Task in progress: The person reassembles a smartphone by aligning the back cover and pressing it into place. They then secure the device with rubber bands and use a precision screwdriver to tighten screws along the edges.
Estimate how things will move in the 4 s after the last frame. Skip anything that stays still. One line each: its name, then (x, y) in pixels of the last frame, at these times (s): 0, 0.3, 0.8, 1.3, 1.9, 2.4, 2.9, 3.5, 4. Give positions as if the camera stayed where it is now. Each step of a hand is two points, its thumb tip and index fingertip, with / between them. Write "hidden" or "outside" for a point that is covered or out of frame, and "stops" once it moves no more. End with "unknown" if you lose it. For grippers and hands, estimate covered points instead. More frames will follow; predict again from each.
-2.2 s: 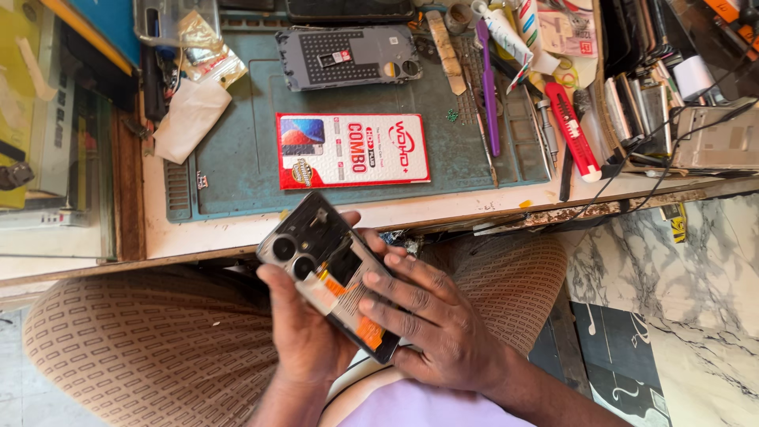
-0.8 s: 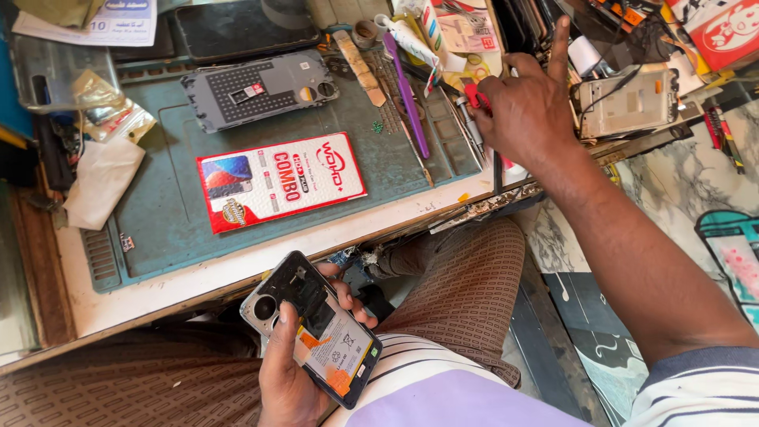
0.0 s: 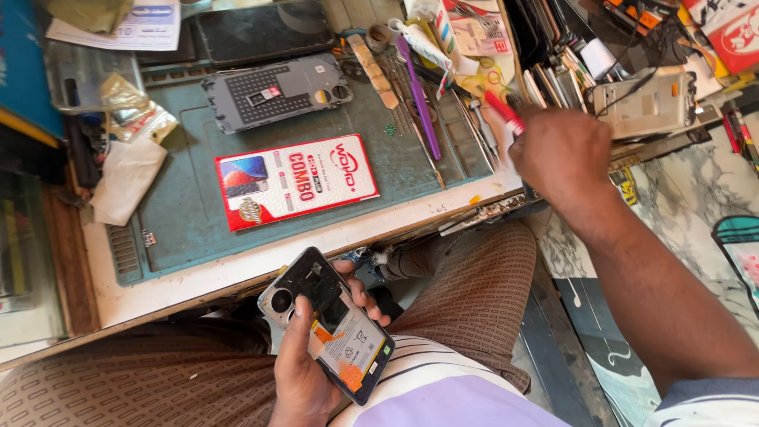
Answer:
smartphone with exposed battery: (327, 325) (325, 325) (316, 328) (284, 332) (300, 309) (357, 302) (345, 311) (342, 321) (368, 341)
red utility knife: (512, 121) (529, 71) (448, 19) hidden hidden hidden hidden hidden hidden
yellow-green rubber band: hidden hidden hidden hidden hidden hidden (469, 101) (404, 197) (417, 241)
yellow-green rubber band: hidden hidden hidden hidden hidden hidden (460, 120) (396, 165) (396, 165)
left hand: (299, 297)/(348, 266) (295, 297)/(344, 266) (286, 298)/(336, 266) (252, 304)/(306, 265) (274, 279)/(327, 248) (337, 265)/(382, 240) (326, 277)/(369, 247) (332, 300)/(358, 233) (363, 339)/(410, 283)
right hand: (522, 142)/(531, 122) (563, 83)/(552, 80) (478, 53)/(473, 27) outside (424, 18)/(408, 13) (488, 71)/(487, 71) (474, 99)/(476, 83) (417, 195)/(420, 188) (429, 209)/(426, 220)

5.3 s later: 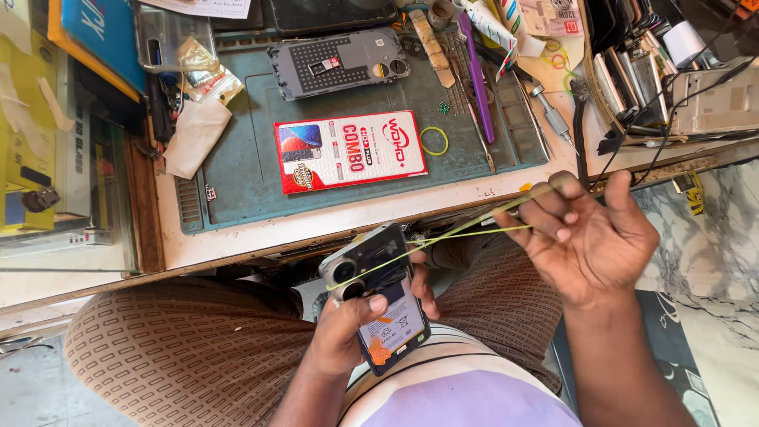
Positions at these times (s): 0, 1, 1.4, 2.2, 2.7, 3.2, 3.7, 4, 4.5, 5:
smartphone with exposed battery: (376, 299) (373, 316) (383, 312) (399, 303) (389, 329) (395, 326) (402, 334) (410, 331) (400, 332) (398, 315)
yellow-green rubber band: (445, 235) (407, 283) (430, 258) (406, 298) (389, 277) (388, 272) (393, 302) (401, 304) (391, 293) (385, 262)
left hand: (382, 308)/(420, 256) (378, 327)/(413, 277) (386, 322)/(425, 269) (413, 327)/(410, 275) (390, 321)/(433, 293) (390, 308)/(436, 284) (421, 302)/(416, 268) (437, 305)/(414, 272) (424, 314)/(429, 294) (398, 307)/(433, 259)
right hand: (624, 170)/(562, 194) (464, 281)/(495, 267) (570, 198)/(545, 239) (410, 356)/(408, 335) (433, 274)/(438, 265) (441, 261)/(437, 243) (416, 303)/(399, 275) (419, 328)/(410, 295) (417, 289)/(402, 269) (452, 271)/(446, 237)

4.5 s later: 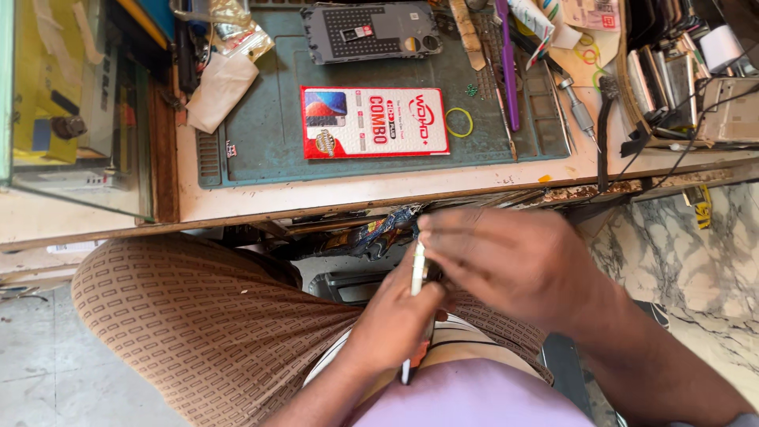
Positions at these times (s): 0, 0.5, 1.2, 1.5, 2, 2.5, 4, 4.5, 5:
smartphone with exposed battery: (415, 306) (419, 285) (398, 267) (418, 331) (403, 278) (404, 280) (402, 274) (427, 284) (403, 287)
yellow-green rubber band: (420, 259) (411, 232) (339, 256) (377, 370) (403, 334) (415, 339) (421, 315) (413, 325) (407, 334)
yellow-green rubber band: (458, 122) (458, 122) (458, 122) (458, 122) (470, 114) (447, 217) (486, 227) (421, 298) (454, 262)
left hand: (442, 290)/(447, 272) (422, 276)/(458, 236) (328, 285)/(402, 185) (444, 316)/(474, 296) (424, 258)/(447, 234) (416, 269)/(451, 247) (431, 292)/(440, 234) (414, 306)/(428, 248) (420, 301)/(436, 239)
right hand: (446, 258)/(435, 235) (478, 248)/(476, 213) (465, 295)/(452, 284) (481, 307)/(472, 285) (470, 137)/(479, 127) (462, 221)/(455, 223) (705, 180)/(558, 170) (458, 396)/(423, 341) (650, 236)/(575, 264)

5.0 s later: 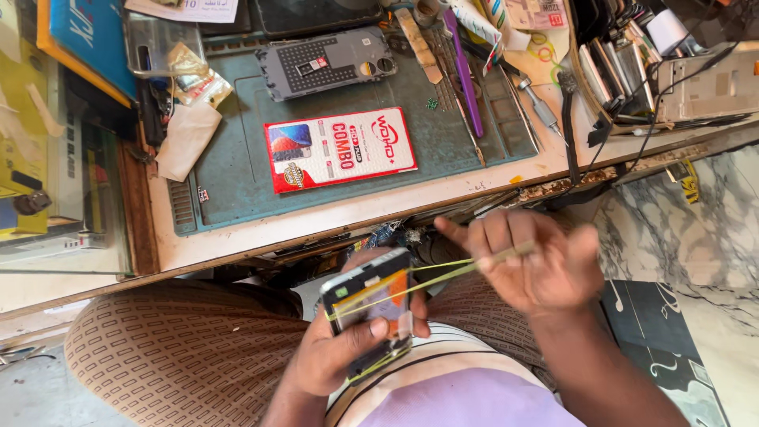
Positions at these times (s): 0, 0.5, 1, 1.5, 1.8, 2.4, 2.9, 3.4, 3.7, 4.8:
smartphone with exposed battery: (370, 314) (374, 305) (398, 322) (383, 320) (387, 323) (416, 316) (427, 293) (412, 308) (405, 305) (419, 325)
yellow-green rubber band: (378, 362) (377, 368) (376, 374) (375, 379) (386, 386) (368, 337) (353, 297) (352, 320) (353, 312) (375, 332)
yellow-green rubber band: (421, 281) (434, 253) (405, 311) (387, 280) (387, 277) (444, 287) (472, 297) (465, 323) (464, 324) (458, 328)
left hand: (385, 327)/(401, 260) (403, 328)/(397, 260) (399, 334)/(402, 269) (393, 315)/(417, 292) (393, 309)/(424, 297) (322, 278)/(438, 269) (378, 326)/(374, 277) (386, 341)/(380, 310) (388, 333)/(383, 305) (399, 386)/(399, 304)
right hand: (597, 236)/(536, 269) (556, 193)/(436, 194) (411, 364)/(419, 346) (424, 276)/(430, 257) (431, 269)/(441, 256) (461, 286)/(450, 262) (485, 296)/(487, 279) (442, 339)/(437, 302) (435, 330)/(427, 306) (456, 383)/(416, 266)

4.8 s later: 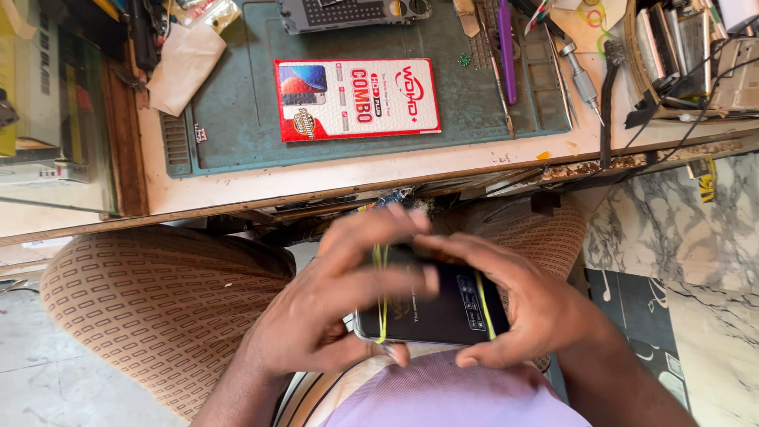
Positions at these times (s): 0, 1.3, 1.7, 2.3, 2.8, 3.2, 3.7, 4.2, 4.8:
smartphone with exposed battery: (429, 299) (389, 266) (387, 268) (384, 263) (386, 263) (400, 259) (389, 272) (401, 274) (436, 249)
yellow-green rubber band: (382, 302) (363, 238) (363, 240) (357, 236) (356, 238) (369, 235) (351, 258) (371, 278) (406, 196)
yellow-green rubber band: (485, 306) (441, 288) (440, 289) (433, 286) (435, 287) (447, 290) (444, 298) (457, 300) (471, 303)
left hand: (404, 361)/(415, 274) (340, 265)/(358, 206) (334, 267)/(360, 208) (321, 260)/(358, 200) (319, 260)/(355, 201) (302, 256)/(354, 177) (293, 255)/(371, 195) (323, 269)/(379, 232) (363, 236)/(361, 175)
right hand: (460, 362)/(429, 236) (396, 311)/(430, 229) (393, 311)/(428, 232) (390, 317)/(415, 225) (391, 315)/(415, 224) (414, 328)/(406, 226) (403, 330)/(417, 231) (418, 293)/(443, 247) (493, 239)/(387, 270)

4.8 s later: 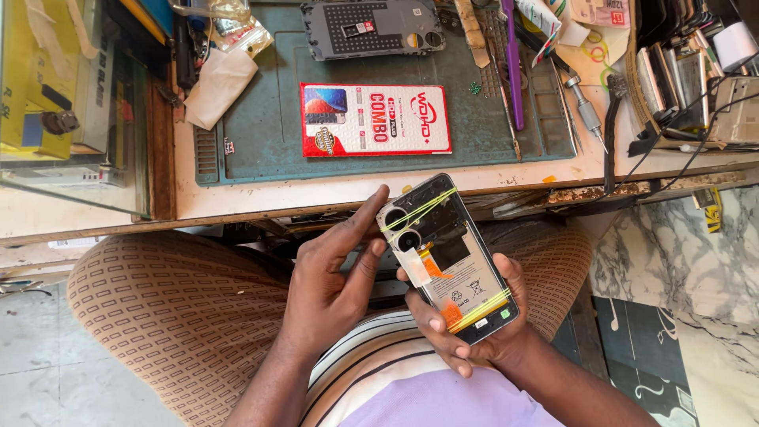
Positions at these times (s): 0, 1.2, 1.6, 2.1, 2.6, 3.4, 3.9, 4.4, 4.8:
smartphone with exposed battery: (447, 259) (436, 266) (378, 287) (411, 313) (423, 321) (425, 322) (419, 319) stops
yellow-green rubber band: (421, 208) (411, 215) (355, 246) (393, 260) (404, 275) (406, 277) (415, 269) stops
yellow-green rubber band: (479, 311) (465, 318) (408, 335) (422, 362) (425, 369) (426, 369) stops
left hand: (380, 243)/(381, 186) (371, 251)/(379, 217) (391, 278)/(389, 197) (427, 310)/(444, 262) (435, 320)/(448, 305) (443, 319)/(453, 293) (434, 320)/(454, 228) (436, 319)/(458, 236) (429, 318)/(452, 236)
right hand: (502, 251)/(400, 277) (491, 262)/(391, 278) (430, 294)/(414, 281) (419, 276)/(413, 259) (434, 287)/(431, 267) (424, 279)/(436, 264) (457, 287)/(468, 254) (463, 279)/(467, 267) (457, 274)/(460, 264)

